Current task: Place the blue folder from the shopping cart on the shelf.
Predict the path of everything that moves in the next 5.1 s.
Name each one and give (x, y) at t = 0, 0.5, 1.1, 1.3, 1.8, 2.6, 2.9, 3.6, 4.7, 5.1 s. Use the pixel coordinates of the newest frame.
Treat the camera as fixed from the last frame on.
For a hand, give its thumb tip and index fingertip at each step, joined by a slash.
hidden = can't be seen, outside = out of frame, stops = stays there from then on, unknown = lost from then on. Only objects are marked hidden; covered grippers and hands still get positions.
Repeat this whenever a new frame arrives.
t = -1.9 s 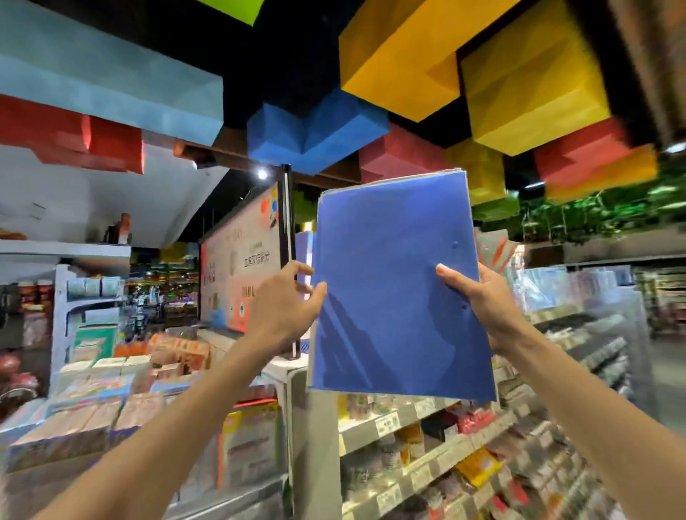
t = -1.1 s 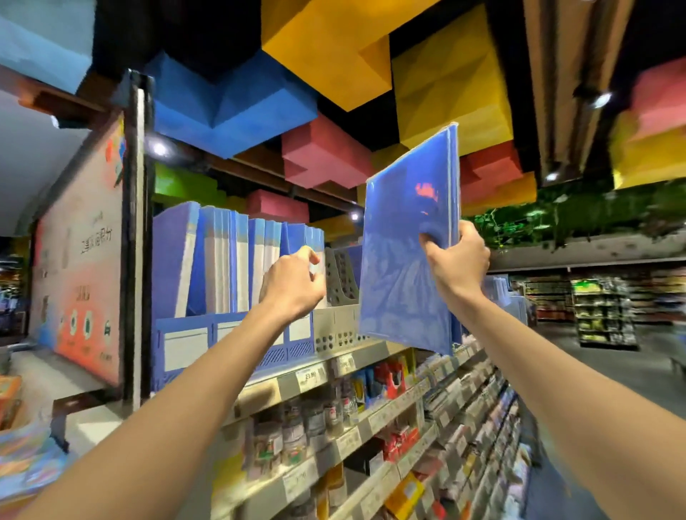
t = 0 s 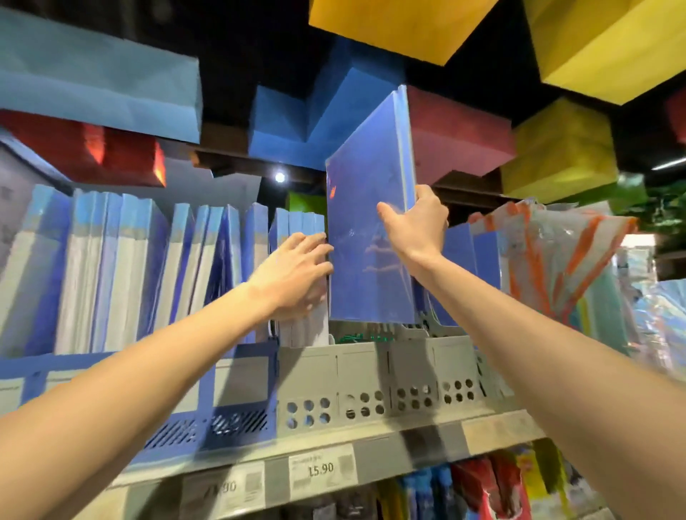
blue folders held together: (372, 214) (349, 225) (342, 237) (343, 241) (352, 255) (345, 279) (343, 279) (342, 266) hidden hidden
left hand: (321, 292)/(328, 269) (325, 287)/(332, 248) (323, 290)/(326, 262) (321, 291)/(325, 261) (321, 292)/(326, 262) (323, 290)/(325, 250) (317, 282)/(319, 255) (214, 263)/(217, 254) outside unknown
right hand: (383, 202)/(402, 207) (356, 218)/(373, 219) (343, 235)/(359, 235) (345, 238)/(360, 239) (351, 254)/(364, 262) (338, 301)/(339, 306) (335, 305)/(346, 314) (298, 275)/(302, 258) outside unknown

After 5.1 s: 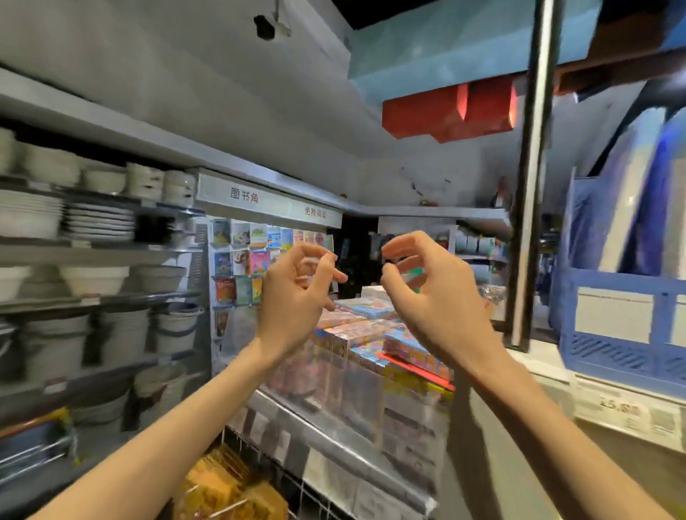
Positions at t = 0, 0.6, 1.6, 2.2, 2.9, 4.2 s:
left hand: (329, 254)/(330, 262) (237, 292)/(239, 295) (61, 428)/(63, 430) outside outside outside
right hand: (387, 263)/(384, 255) (272, 298)/(271, 291) (84, 406)/(81, 401) outside outside outside

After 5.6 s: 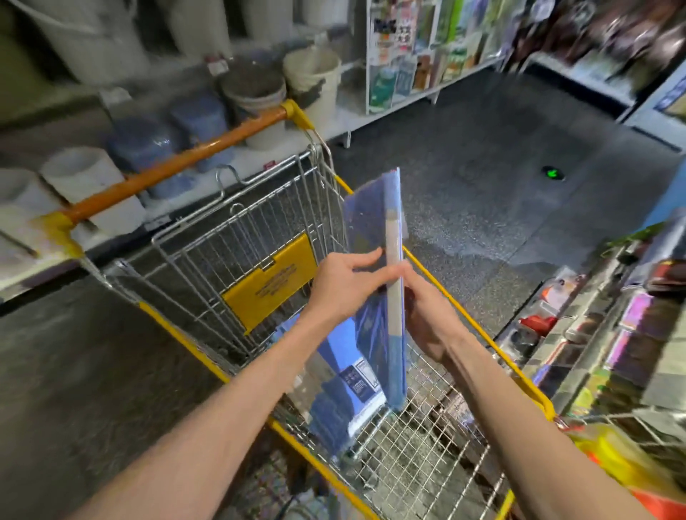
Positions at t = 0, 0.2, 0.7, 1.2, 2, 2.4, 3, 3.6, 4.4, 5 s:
blue folder with white spine: (375, 289) (388, 277) (449, 229) (620, 93) hidden hidden hidden hidden hidden hidden
left hand: (404, 264)/(388, 252) (412, 235)/(413, 247) (444, 111)/(407, 121) unknown
right hand: (398, 261)/(373, 267) (429, 249)/(387, 259) (499, 222)/(498, 182) outside unknown

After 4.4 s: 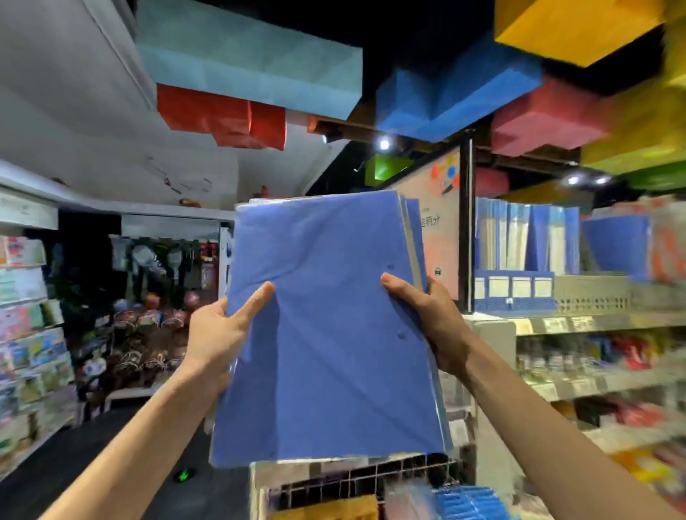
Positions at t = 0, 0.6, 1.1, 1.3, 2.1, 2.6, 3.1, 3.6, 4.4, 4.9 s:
blue folder with white spine: (327, 327) (531, 298) (640, 291) (675, 275) outside (649, 221) (609, 221) (585, 232) (588, 232) (582, 235)
thin blue folder: (415, 247) (623, 228) outside outside outside outside (633, 193) (582, 227) (582, 232) (579, 235)
left hand: (271, 290)/(270, 299) (477, 267)/(467, 271) (578, 277)/(553, 254) (609, 277)/(586, 258) (615, 258)/(608, 245) (590, 249)/(592, 234) (583, 253)/(572, 229) (606, 260)/(586, 229) (592, 263)/(591, 225) (588, 250)/(583, 235)
right hand: (386, 278)/(379, 271) (596, 256)/(573, 261) outside outside outside (664, 204)/(668, 200) (612, 207)/(612, 208) (588, 213)/(576, 217) (587, 227)/(575, 220) (589, 228)/(577, 219)

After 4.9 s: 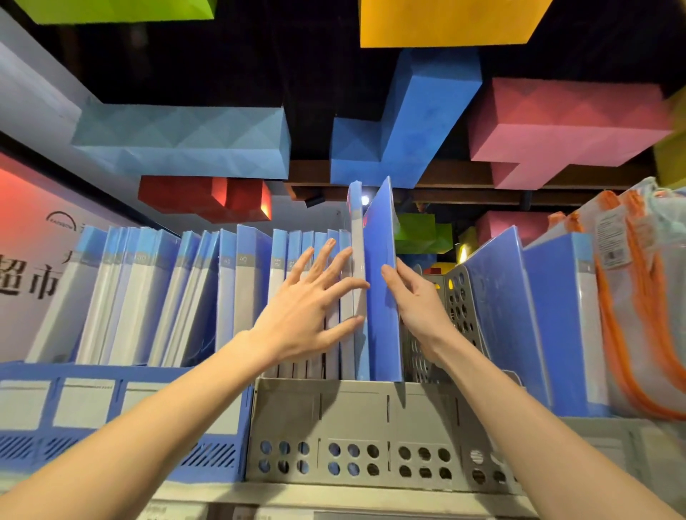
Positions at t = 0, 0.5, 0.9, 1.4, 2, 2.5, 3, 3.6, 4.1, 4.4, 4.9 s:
blue folder with white spine: (358, 284) (359, 293) (377, 291) (400, 302) (373, 307) (363, 310) (427, 307) stops
thin blue folder: (383, 284) (368, 278) (394, 281) (421, 296) (388, 286) (366, 269) (370, 262) (369, 259) (414, 252) (481, 180) outside
left hand: (367, 317)/(372, 283) (350, 296)/(352, 258) (371, 272)/(369, 239) (419, 245)/(413, 222) (379, 248)/(366, 226) (366, 233)/(358, 225) (349, 237)/(354, 225) (350, 233)/(354, 220) (422, 208)/(421, 193) (438, 214)/(441, 196) (562, 272)/(521, 232)
right hand: (383, 267)/(386, 252) (353, 284)/(369, 253) (387, 259)/(392, 241) (421, 258)/(408, 242) (388, 267)/(383, 242) (368, 277)/(372, 248) (348, 289)/(362, 251) (343, 291)/(362, 247) (410, 276)/(420, 243) (516, 185)/(506, 195) outside

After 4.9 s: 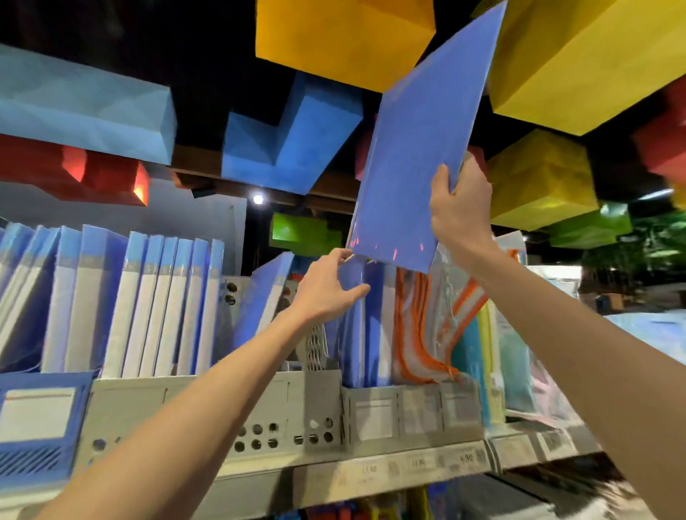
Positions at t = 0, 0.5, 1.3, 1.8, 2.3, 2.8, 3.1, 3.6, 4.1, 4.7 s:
thin blue folder: (420, 155) (437, 182) (359, 282) (349, 297) (363, 302) (358, 298) (356, 297) (355, 306) (359, 319) (353, 327)
left hand: (367, 287)/(348, 255) (357, 295)/(339, 255) (354, 298)/(343, 255) (354, 298)/(343, 262) (353, 297)/(344, 263) (352, 298)/(342, 263) (351, 299)/(341, 264) (347, 300)/(337, 266) (348, 300)/(335, 266) (223, 297)/(228, 290)
right hand: (444, 165)/(436, 160) (458, 187)/(449, 187) (370, 286)/(364, 277) (360, 298)/(359, 280) (370, 307)/(366, 312) (371, 302)/(371, 315) (370, 302)/(369, 311) (361, 325)/(362, 339) (368, 326)/(366, 330) (262, 303)/(258, 308)

